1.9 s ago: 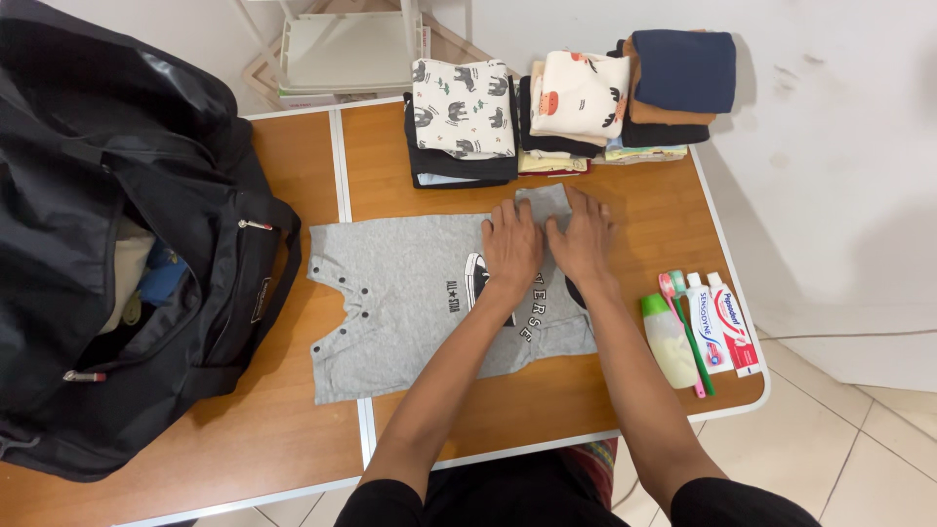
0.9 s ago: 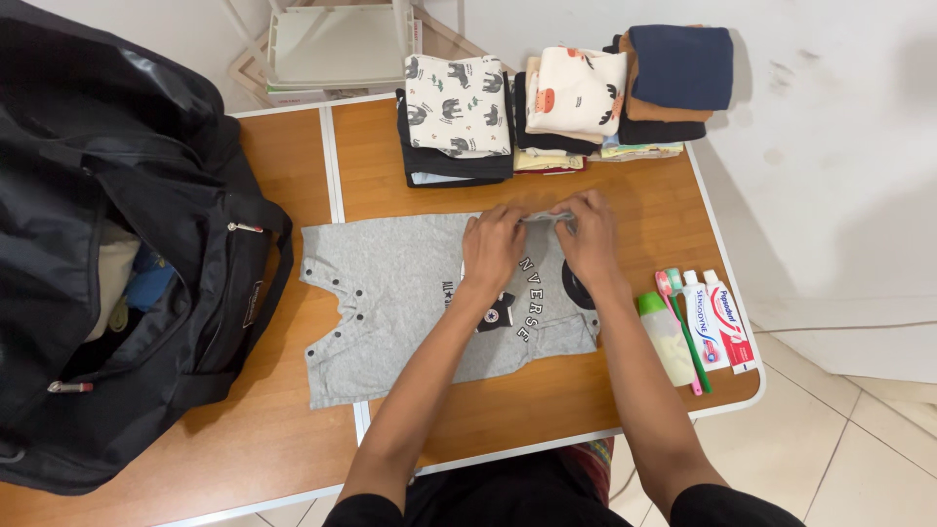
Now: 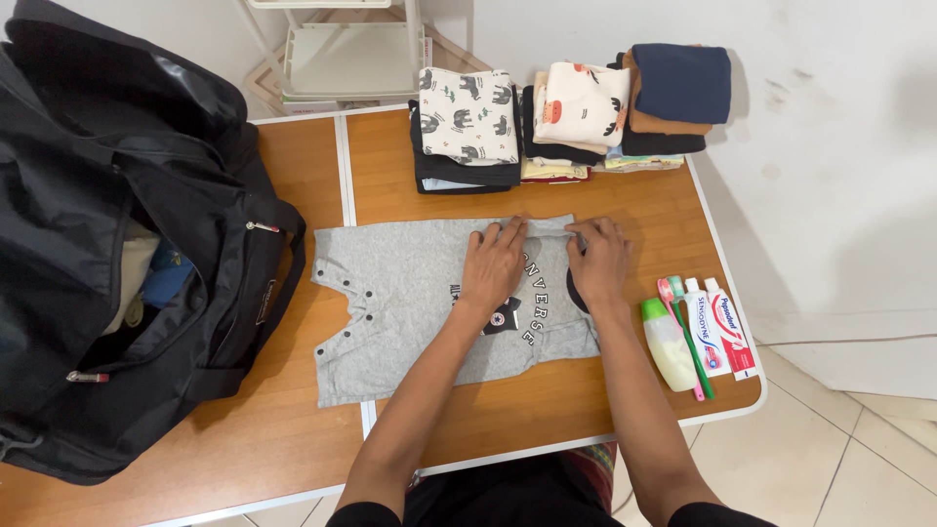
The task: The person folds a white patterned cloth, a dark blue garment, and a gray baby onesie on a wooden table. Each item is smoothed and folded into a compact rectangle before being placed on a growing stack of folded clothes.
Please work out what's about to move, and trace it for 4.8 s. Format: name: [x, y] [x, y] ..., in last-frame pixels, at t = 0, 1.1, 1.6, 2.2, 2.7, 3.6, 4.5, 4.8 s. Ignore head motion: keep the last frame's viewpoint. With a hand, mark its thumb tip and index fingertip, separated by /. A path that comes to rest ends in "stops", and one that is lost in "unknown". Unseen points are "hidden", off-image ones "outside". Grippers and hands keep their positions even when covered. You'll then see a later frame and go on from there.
gray baby onesie: [458, 305] [456, 305] [461, 307] [462, 309] [466, 312] [462, 308] [464, 304] [460, 277]
left hand: [516, 253]/[521, 225] [518, 261]/[510, 222] [489, 267]/[475, 227] [418, 278]/[382, 239] [410, 281]/[374, 248] [447, 270]/[435, 237] [373, 236]/[377, 225] [360, 225]/[367, 206]
right hand: [572, 242]/[569, 231] [520, 260]/[527, 223] [517, 266]/[527, 222] [524, 270]/[533, 228] [523, 270]/[535, 229] [544, 242]/[527, 221] [562, 227]/[559, 219] [582, 202]/[573, 188]

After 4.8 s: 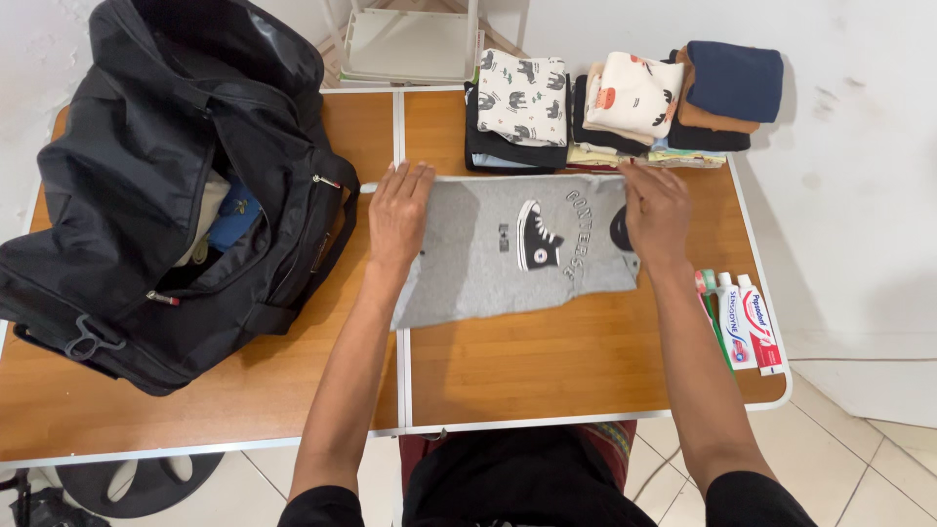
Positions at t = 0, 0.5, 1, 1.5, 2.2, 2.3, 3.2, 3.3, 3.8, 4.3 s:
gray baby onesie: [507, 244] [507, 255] [508, 260] [507, 260] [498, 262] stops
left hand: [417, 187]/[426, 169] [408, 248]/[417, 233] [392, 289]/[409, 271] [396, 299]/[403, 290] [379, 295]/[385, 293] [378, 292]/[383, 289] [574, 288]/[581, 281] [573, 289]/[579, 282] stops
right hand: [630, 182]/[623, 168] [635, 227]/[629, 218] [626, 264]/[620, 256] [621, 273]/[614, 262] [605, 287]/[602, 273] [601, 291]/[598, 277] [614, 288]/[609, 276] stops

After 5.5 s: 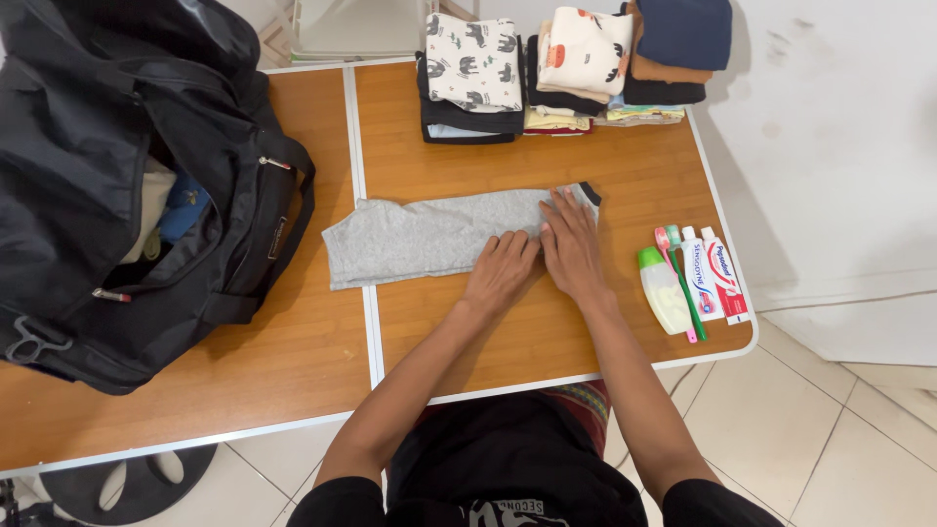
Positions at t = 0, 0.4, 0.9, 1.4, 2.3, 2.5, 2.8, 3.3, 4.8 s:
left hand: [533, 262]/[531, 247] [523, 260]/[524, 249] [501, 265]/[506, 258] [486, 272]/[492, 262] [424, 283]/[435, 263] [410, 285]/[420, 264] [385, 284]/[394, 272] [367, 261]/[354, 264] [345, 273]/[338, 255]
right hand: [548, 225]/[544, 204] [541, 230]/[540, 205] [546, 235]/[544, 206] [549, 237]/[546, 209] [557, 239]/[555, 210] [557, 239]/[554, 211] [556, 238]/[554, 209] [528, 237]/[527, 211] [379, 205]/[381, 194]

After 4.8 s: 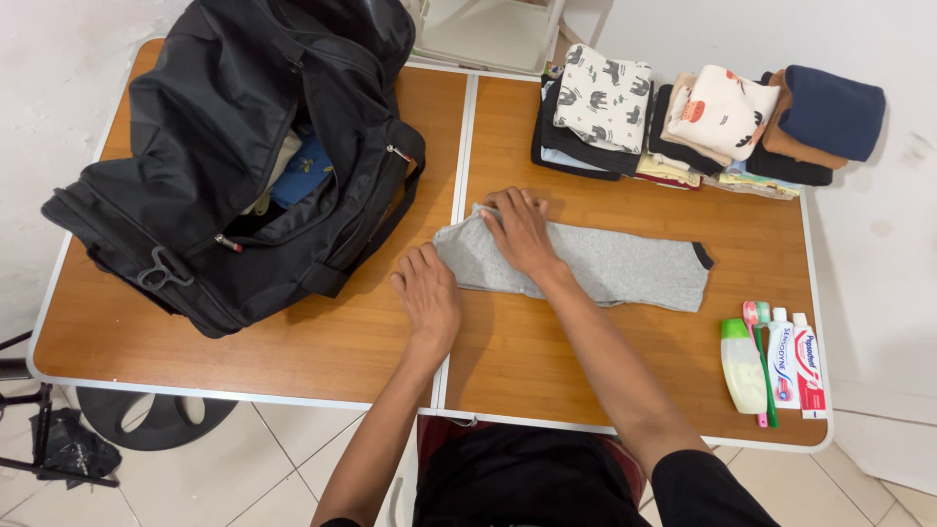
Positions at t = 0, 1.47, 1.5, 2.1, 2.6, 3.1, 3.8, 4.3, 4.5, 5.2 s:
gray baby onesie: [571, 263] [571, 263] [571, 263] [572, 266] [576, 269] [573, 271] [557, 294] stops
left hand: [438, 274]/[435, 255] [550, 262]/[527, 213] [550, 261]/[527, 213] [549, 268]/[528, 217] [523, 274]/[517, 227] [512, 276]/[504, 227] [495, 302]/[488, 253] [529, 297]/[517, 253] [579, 311]/[571, 267] [615, 316]/[614, 272]
right hand: [484, 215]/[487, 205] [571, 248]/[566, 227] [572, 249]/[568, 226] [619, 266]/[633, 229] [613, 274]/[636, 232] [615, 277]/[640, 236] [611, 298]/[636, 261] [625, 301]/[639, 276] [618, 305]/[638, 272] [641, 304]/[649, 283]

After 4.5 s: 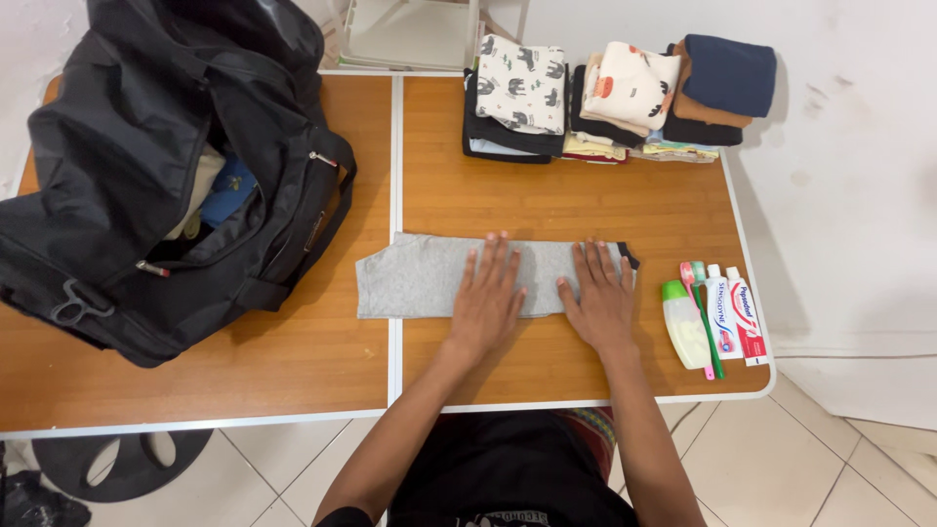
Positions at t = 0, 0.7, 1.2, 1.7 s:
left hand: [525, 290]/[513, 249] [562, 291]/[556, 249] stops
right hand: [563, 280]/[579, 246] [584, 276]/[590, 255] [596, 273]/[620, 247] [601, 269]/[647, 245]

